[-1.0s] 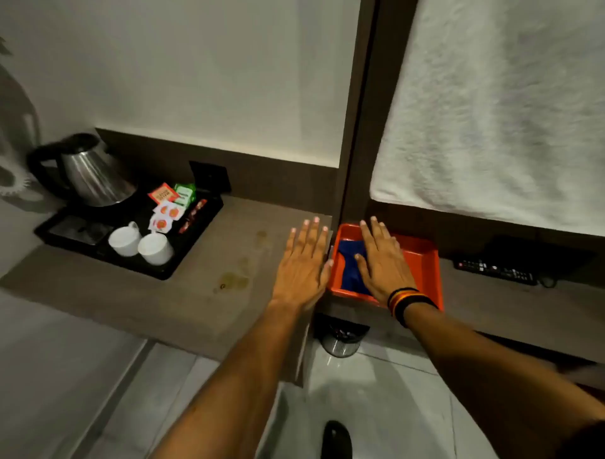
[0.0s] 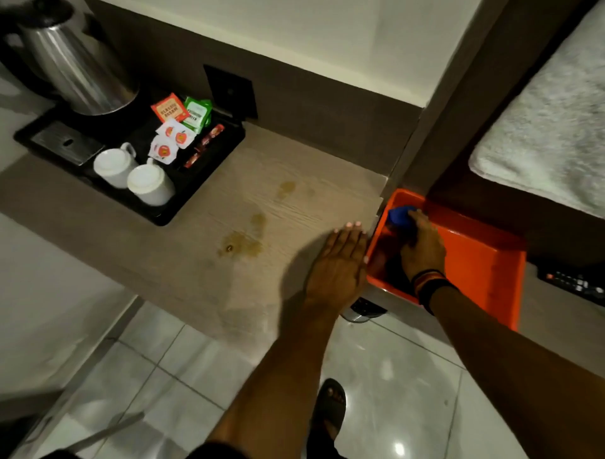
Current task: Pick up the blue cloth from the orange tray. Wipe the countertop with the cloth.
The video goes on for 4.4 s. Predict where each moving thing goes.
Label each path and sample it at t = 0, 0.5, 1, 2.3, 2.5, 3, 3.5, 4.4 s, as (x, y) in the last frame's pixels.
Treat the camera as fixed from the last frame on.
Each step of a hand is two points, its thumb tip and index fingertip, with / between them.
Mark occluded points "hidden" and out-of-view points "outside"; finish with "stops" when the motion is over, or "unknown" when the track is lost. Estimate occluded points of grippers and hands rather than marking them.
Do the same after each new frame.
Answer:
blue cloth: (400, 232) (285, 305) (284, 254) (309, 254) (309, 200) (275, 226) (256, 251) (308, 285)
left hand: (363, 258)/(363, 230) (203, 296)/(193, 264) (184, 260)/(168, 236) (189, 254)/(192, 227) (185, 255)/(191, 226) (190, 255)/(194, 226) (186, 252)/(186, 221) (184, 255)/(182, 225)
right hand: (416, 246)/(412, 216) (280, 302)/(295, 271) (268, 239)/(282, 213) (307, 236)/(308, 215) (310, 180)/(318, 167) (268, 203)/(268, 189) (244, 236)/(232, 214) (301, 269)/(290, 249)

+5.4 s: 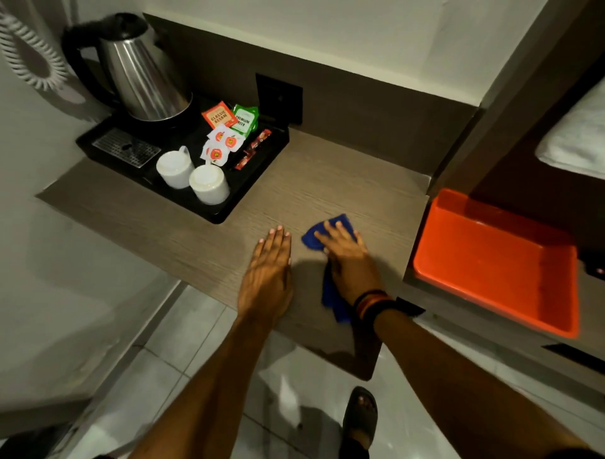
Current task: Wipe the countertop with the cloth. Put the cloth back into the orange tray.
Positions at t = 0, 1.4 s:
blue cloth: (333, 263) (449, 244)
left hand: (285, 263)/(283, 230) (419, 235)/(404, 204)
right hand: (337, 252)/(322, 229) (445, 235)/(457, 215)

